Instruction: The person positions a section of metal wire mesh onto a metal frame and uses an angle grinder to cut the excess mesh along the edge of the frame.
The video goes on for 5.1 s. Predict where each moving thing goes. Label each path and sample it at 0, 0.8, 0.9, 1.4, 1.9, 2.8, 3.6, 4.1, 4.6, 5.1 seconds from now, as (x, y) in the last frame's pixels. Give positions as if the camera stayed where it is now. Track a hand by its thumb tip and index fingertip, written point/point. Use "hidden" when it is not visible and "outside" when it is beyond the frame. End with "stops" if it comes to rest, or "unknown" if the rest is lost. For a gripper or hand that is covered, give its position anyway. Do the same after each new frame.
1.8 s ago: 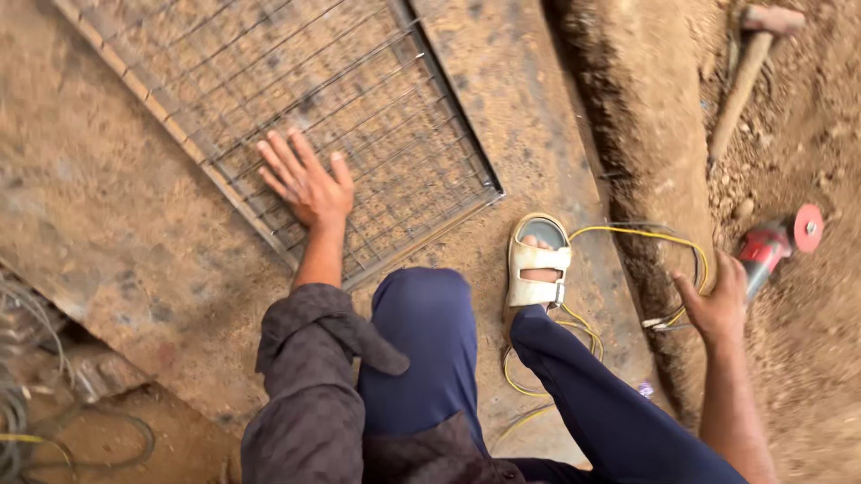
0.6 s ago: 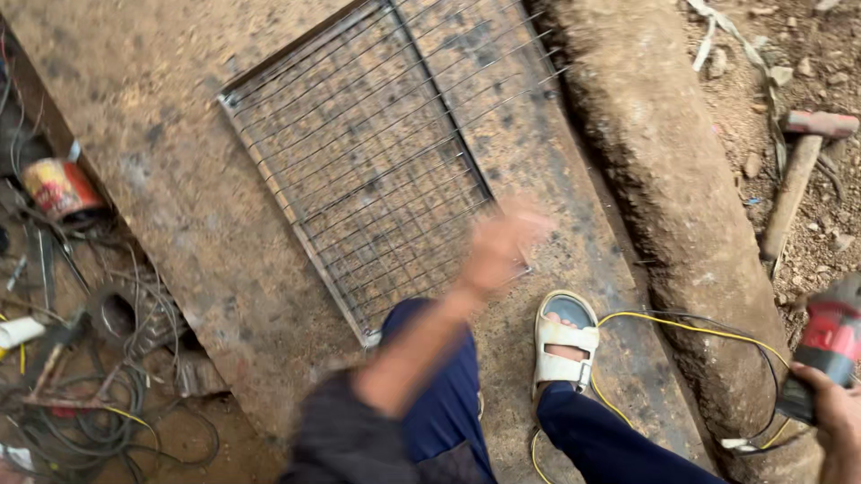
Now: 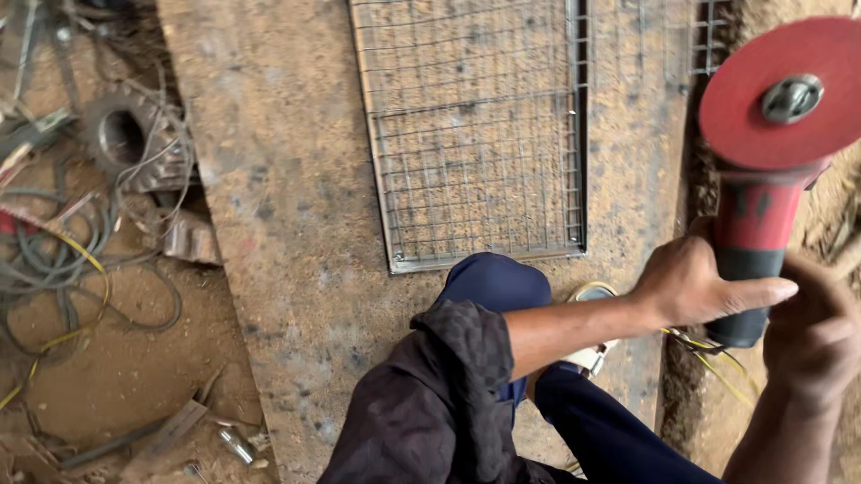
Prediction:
red angle grinder: (760, 202) (788, 260) (782, 270) (791, 286) (791, 288) (784, 276) (795, 276) (795, 273) (789, 275) (824, 361)
left hand: (784, 302)/(743, 279) (705, 364)/(692, 280) (703, 366)/(691, 282) (693, 372)/(690, 288) (692, 369)/(695, 287) (699, 353)/(698, 277) (700, 352)/(701, 283) (699, 342)/(705, 276) (697, 342)/(704, 277) (569, 43)/(568, 30)
right hand: (779, 315)/(789, 251) (834, 291)/(759, 262) (831, 295)/(756, 264) (849, 308)/(765, 268) (843, 314)/(762, 276) (836, 294)/(767, 263) (854, 302)/(785, 266) (849, 296)/(777, 266) (834, 299)/(767, 270) (848, 354)/(816, 337)

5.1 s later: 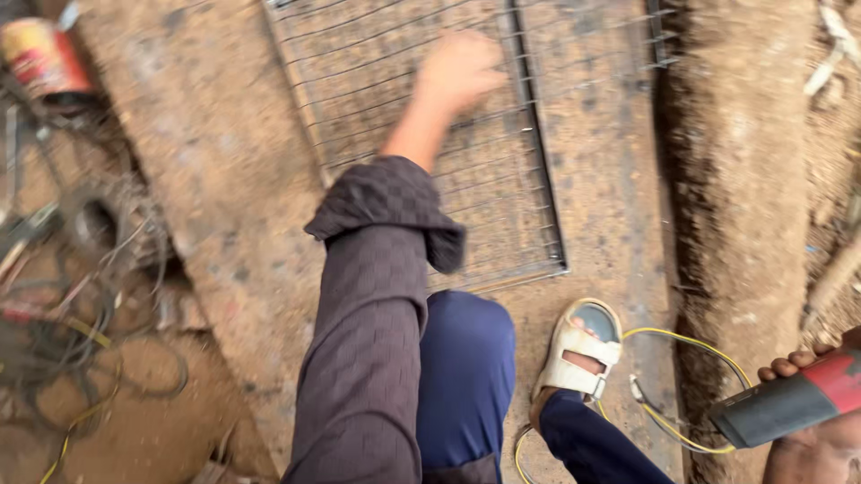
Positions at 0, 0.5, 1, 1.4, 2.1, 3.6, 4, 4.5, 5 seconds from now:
red angle grinder: (831, 386) (787, 437) (811, 428) (846, 405) (788, 409) (628, 351) (629, 363) (626, 329) (623, 324)
large wire mesh piece: (464, 54) (474, 25) (447, 115) (428, 179) (412, 218) (417, 220) (412, 219) (409, 218) (401, 219)
left hand: (502, 82)/(499, 68) (457, 57)/(478, 60) unknown
right hand: (859, 369)/(821, 355) (821, 411)/(807, 401) (847, 398)/(828, 386) outside/(825, 388) outside/(788, 385) (642, 330)/(637, 344) (638, 339)/(643, 358) (640, 309)/(637, 323) (638, 299)/(634, 309)

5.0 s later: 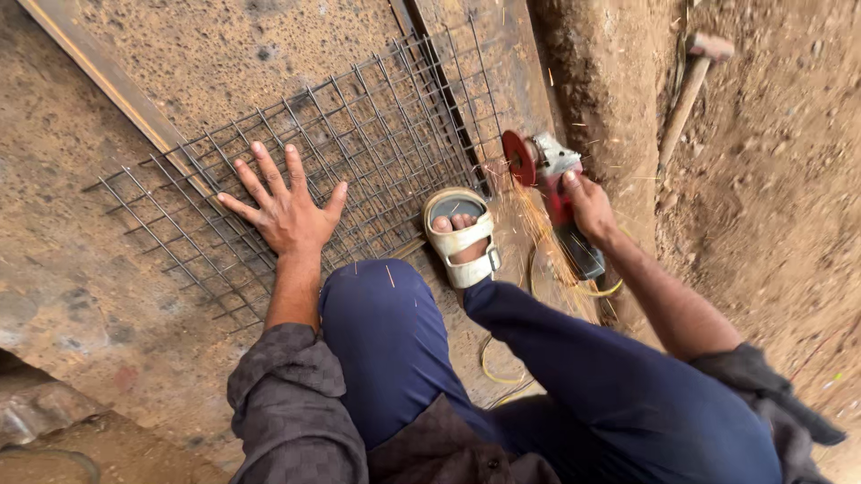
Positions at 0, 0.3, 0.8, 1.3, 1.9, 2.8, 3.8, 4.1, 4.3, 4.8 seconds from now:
red angle grinder: (557, 199) (558, 173) (557, 166) (550, 169) (546, 139) (541, 103) (539, 100) (545, 156) (550, 177) (554, 206)
large wire mesh piece: (316, 175) (308, 174) (307, 179) (306, 182) (305, 190) (297, 193) (297, 182) (289, 176) (297, 173) (308, 165)
right hand: (570, 172)/(560, 180) (571, 151)/(561, 162) (568, 142)/(561, 160) (561, 143)/(557, 161) (561, 118)/(551, 135) (556, 70)/(547, 101) (551, 71)/(539, 97) (557, 127)/(551, 152) (564, 162)/(552, 181) (566, 181)/(557, 191)

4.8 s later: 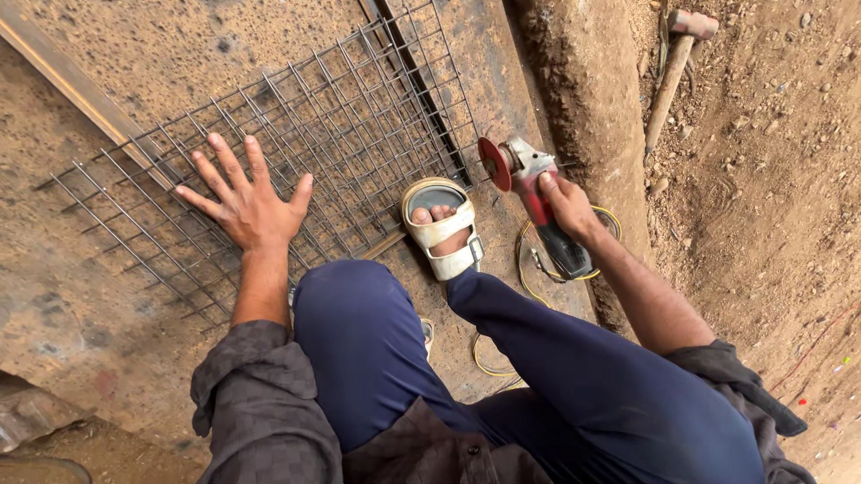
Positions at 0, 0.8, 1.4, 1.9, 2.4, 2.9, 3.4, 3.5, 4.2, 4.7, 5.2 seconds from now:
red angle grinder: (537, 202) (612, 161) (627, 149) (631, 156) (642, 169) (644, 178) (638, 186) (637, 187) (644, 218) (633, 211) (619, 190)
large wire mesh piece: (276, 168) (294, 161) (232, 48) outside hidden outside outside outside stops
small wire mesh piece: (323, 168) (323, 168) (275, 103) (250, 94) (250, 94) (250, 94) (250, 94) (250, 94) (298, 150) (293, 160) (292, 182)
left hand: (311, 175)/(248, 135) (341, 205)/(327, 138) (264, 88)/(210, 32) outside outside outside outside (274, 22)/(244, 6) (361, 168)/(335, 142) (364, 178)/(339, 153) (364, 183)/(337, 157)
right hand: (546, 175)/(540, 186) (648, 157)/(589, 162) (640, 154)/(603, 153) (646, 160)/(611, 160) (657, 164)/(622, 167) (661, 174)/(623, 174) (652, 177)/(619, 179) (650, 176)/(618, 178) (655, 222)/(627, 222) (645, 203)/(623, 201) (640, 187)/(604, 191)

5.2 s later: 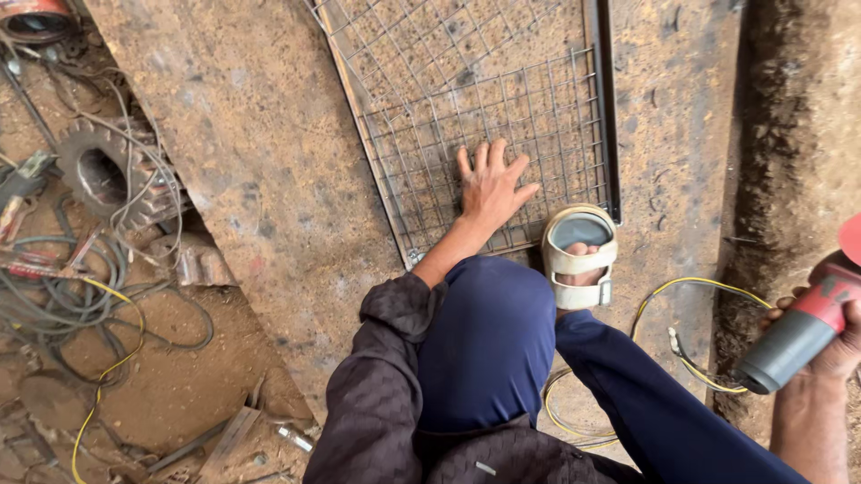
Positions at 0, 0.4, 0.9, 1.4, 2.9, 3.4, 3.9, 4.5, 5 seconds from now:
red angle grinder: (826, 301) (840, 297) (844, 293) (850, 298) outside outside outside outside outside
large wire mesh piece: (437, 38) (437, 38) outside outside outside stops
left hand: (537, 189)/(525, 158) (513, 10)/outside outside outside (790, 304)/(731, 211) (772, 300)/(770, 198) (775, 307)/(771, 207) (771, 313)/(759, 223) (568, 8)/outside
right hand: (859, 307)/(802, 296) outside/(814, 284) outside/(825, 276) outside/(815, 281) outside/(845, 196) outside outside outside outside

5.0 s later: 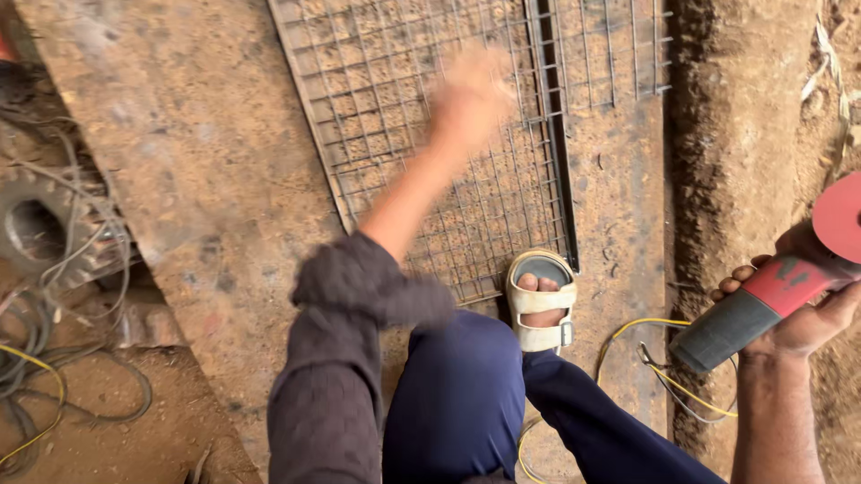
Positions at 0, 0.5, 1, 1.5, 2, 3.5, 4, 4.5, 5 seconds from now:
red angle grinder: (787, 282) (780, 285) (771, 253) (747, 202) (653, 181) (624, 184) stops
large wire mesh piece: (474, 60) (477, 57) (462, 5) (451, 27) (451, 28) (453, 70) (442, 45) (442, 50) (434, 54)
left hand: (515, 95)/(514, 69) (491, 161)/(477, 84) (482, 128)/(458, 66) (481, 143)/(454, 76) (489, 151)/(465, 88) (489, 155)/(468, 96) stops
right hand: outside/(768, 278) outside/(775, 264) outside/(769, 234) (835, 187)/(745, 175) (686, 142)/(663, 171) (645, 151)/(626, 180) (645, 150)/(630, 189) stops

